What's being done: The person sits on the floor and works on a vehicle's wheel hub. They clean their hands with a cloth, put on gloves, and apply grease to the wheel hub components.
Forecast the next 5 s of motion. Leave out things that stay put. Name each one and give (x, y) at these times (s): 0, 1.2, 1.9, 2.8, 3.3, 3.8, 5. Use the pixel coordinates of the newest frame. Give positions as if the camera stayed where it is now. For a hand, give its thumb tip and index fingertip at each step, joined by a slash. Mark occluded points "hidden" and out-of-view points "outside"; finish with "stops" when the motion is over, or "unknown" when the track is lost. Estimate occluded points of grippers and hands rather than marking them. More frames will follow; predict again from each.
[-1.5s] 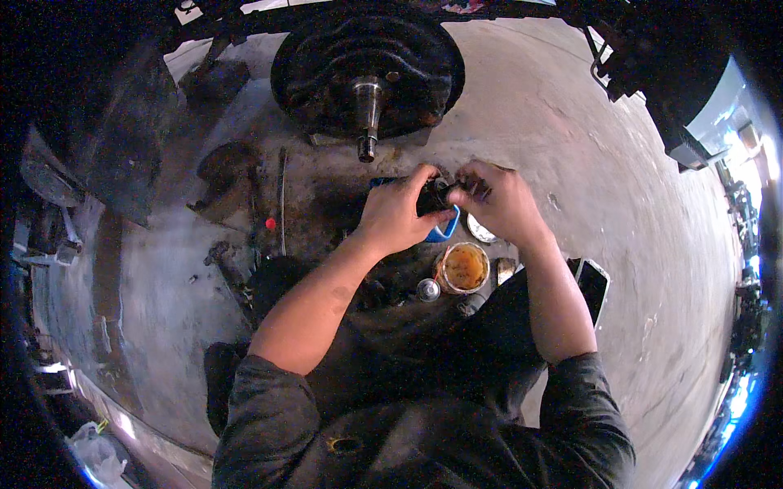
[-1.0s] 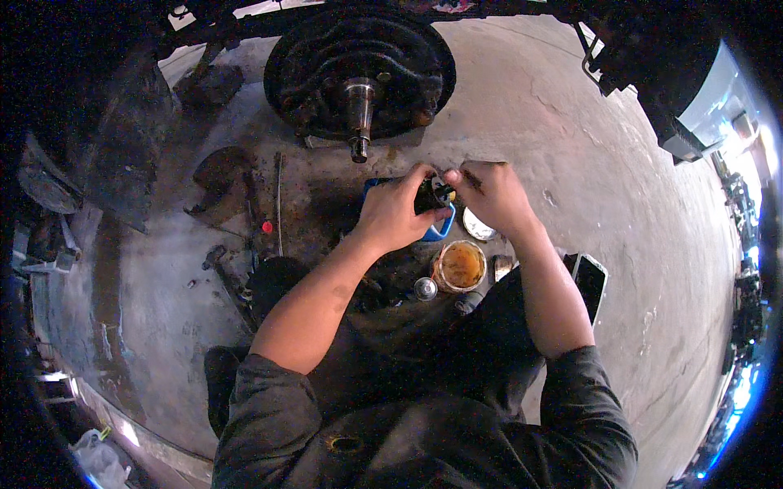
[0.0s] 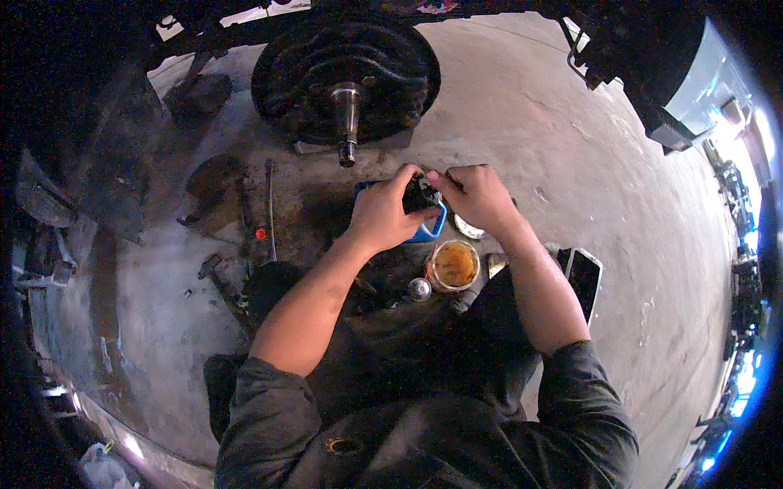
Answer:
small black metal brake cylinder: (421, 194) (404, 189) (399, 193) (421, 197) stops
left hand: (440, 210)/(419, 174) (412, 206)/(391, 162) (411, 208)/(393, 165) (440, 214)/(422, 181) (443, 214)/(427, 180) (441, 211)/(425, 180) (443, 211)/(424, 172)
right hand: (437, 184)/(447, 182) (416, 187)/(424, 182) (418, 195)/(421, 185) (437, 190)/(448, 189) (436, 193)/(445, 188) (440, 187)/(448, 183) (442, 178)/(448, 175)

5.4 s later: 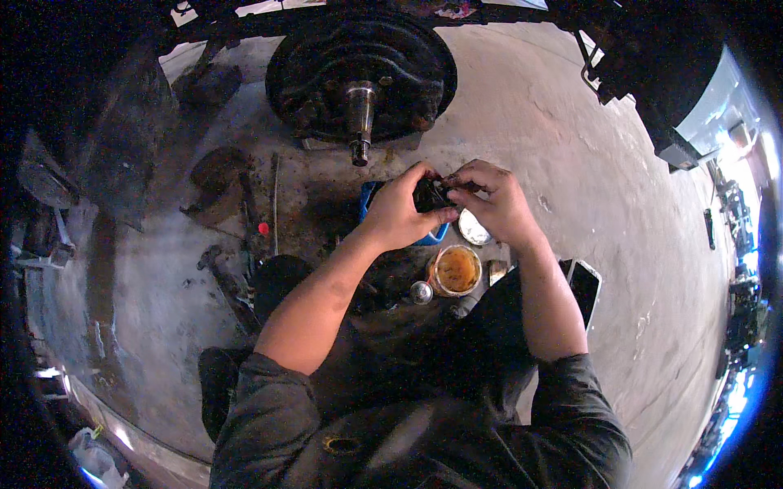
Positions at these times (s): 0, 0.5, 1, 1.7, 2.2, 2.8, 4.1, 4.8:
left hand: (456, 216)/(439, 169) (456, 214)/(438, 182) (458, 214)/(445, 189) (453, 217)/(446, 189) (453, 218)/(445, 189) (453, 223)/(451, 205) (445, 216)/(450, 203) (450, 226)/(445, 195)
right hand: (450, 190)/(457, 186) (453, 186)/(461, 182) (447, 189)/(458, 186) (445, 189)/(456, 186) (447, 197)/(456, 191) (446, 197)/(459, 197) (449, 208)/(453, 198) (455, 194)/(453, 188)

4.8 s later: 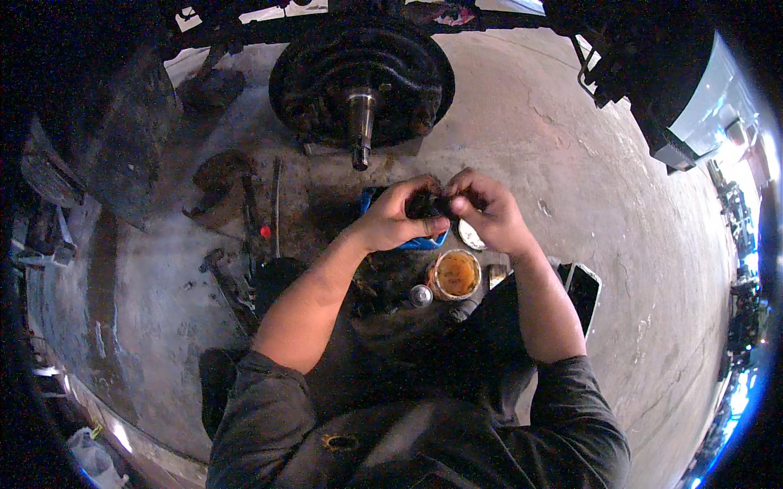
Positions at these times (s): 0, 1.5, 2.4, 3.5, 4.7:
small black metal brake cylinder: (428, 207) (422, 233) (404, 256) hidden hidden
red and white cloth rag: (454, 15) (454, 15) hidden (556, 247) (436, 288)
left hand: (447, 229)/(444, 198) (449, 251)/(426, 220) (422, 268)/(402, 244) (347, 259)/(328, 266) (351, 254)/(421, 235)
right hand: (453, 197)/(451, 192) (483, 63)/(484, 68) (488, 31)/(483, 34) (609, 261)/(585, 235) (441, 302)/(440, 255)

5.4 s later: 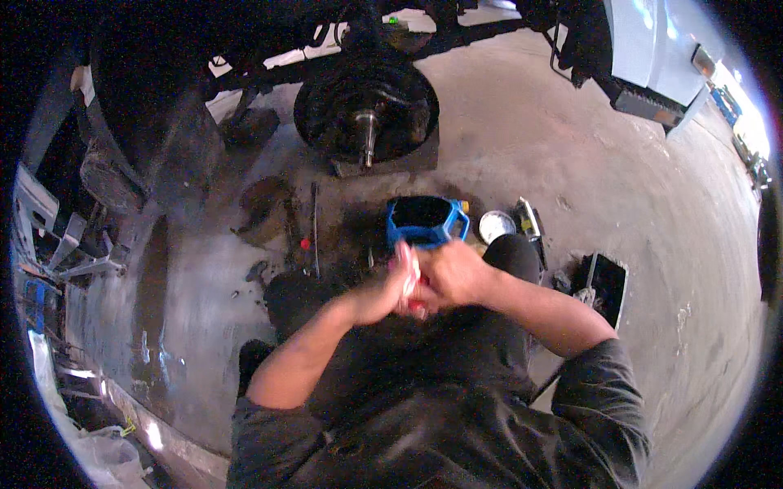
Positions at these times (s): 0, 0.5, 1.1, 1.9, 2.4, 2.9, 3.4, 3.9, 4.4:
red and white cloth rag: (414, 284) (484, 211) (480, 217) (411, 242) (429, 190) (403, 249) (380, 347) (388, 266) (354, 320)
left hand: (402, 247)/(437, 281) (316, 236)/(386, 211) (255, 244)/(321, 193) (232, 238)/(263, 162) (298, 218)/(345, 154) (332, 195)/(351, 189) (331, 229)/(345, 226) (343, 228)/(350, 225) (331, 221)/(337, 219)
right hand: (409, 293)/(422, 273) (481, 198)/(467, 210) (460, 234)/(453, 239) (441, 209)/(425, 203) (429, 169)/(430, 159) (379, 255)/(370, 241) (399, 318)/(384, 326) (367, 289)/(354, 273) (347, 313)/(349, 295)

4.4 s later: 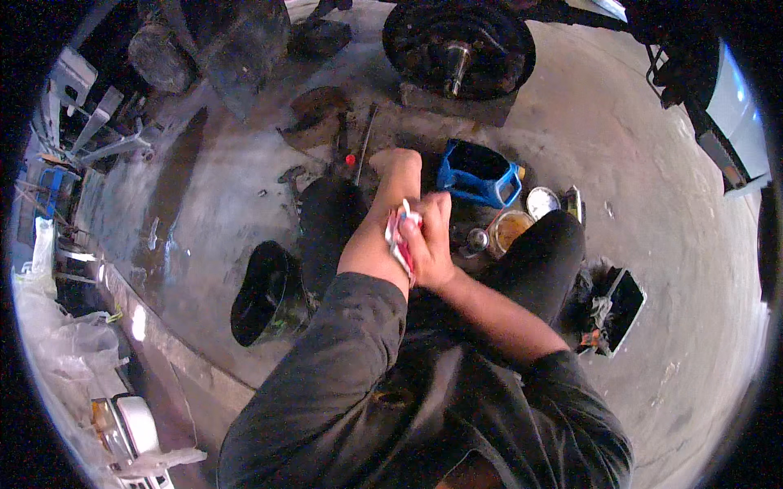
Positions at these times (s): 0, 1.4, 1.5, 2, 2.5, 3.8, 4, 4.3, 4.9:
red and white cloth rag: (403, 241) (440, 287) (453, 317) (452, 209) (441, 179) (481, 307) (397, 239) (468, 248) (423, 213)
left hand: (392, 140)/(398, 140) (442, 308)/(468, 327) (433, 337)/(458, 357) (436, 176)/(477, 167) (421, 141)/(454, 137) (461, 338)/(480, 313) (425, 290)/(429, 279) (476, 301)/(480, 287) (412, 240)/(448, 239)
right hand: (396, 231)/(403, 213) (427, 284)/(430, 291) (427, 297)/(433, 316) (468, 195)/(499, 139) (464, 180)/(447, 137) (497, 318)/(454, 356) (541, 304)/(553, 223) (463, 349)/(440, 215) (666, 165)/(605, 84)

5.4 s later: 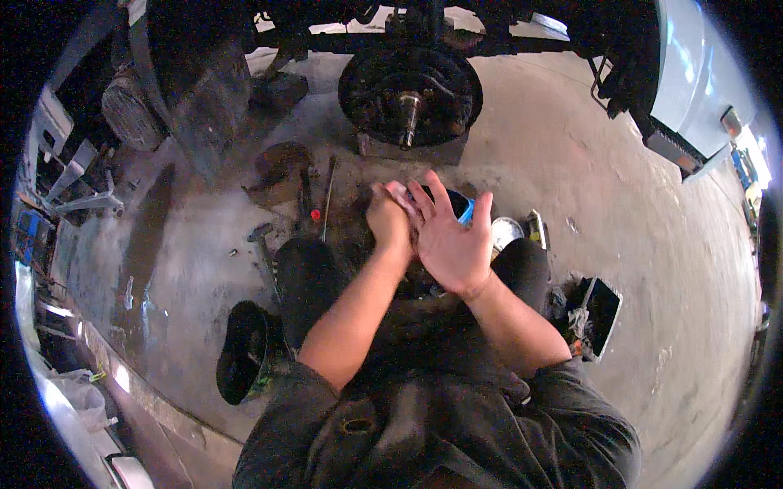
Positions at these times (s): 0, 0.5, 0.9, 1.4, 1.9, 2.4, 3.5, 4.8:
red and white cloth rag: (404, 203) (450, 221) (407, 251) (403, 232) (509, 271) (385, 236) (418, 239) (417, 220)
left hand: (367, 181)/(395, 187) (486, 259)/(495, 242) (389, 235)/(417, 233) (368, 229)/(390, 224) (518, 290)/(540, 283) (385, 245)/(415, 236) (406, 182)/(421, 188) (410, 197)/(422, 200)
right hand: (487, 195)/(425, 174) (470, 185)/(432, 176) (498, 159)/(467, 144) (429, 146)/(437, 124) (414, 199)/(418, 186) (436, 194)/(445, 186) (409, 221)/(407, 184) (425, 222)/(423, 215)

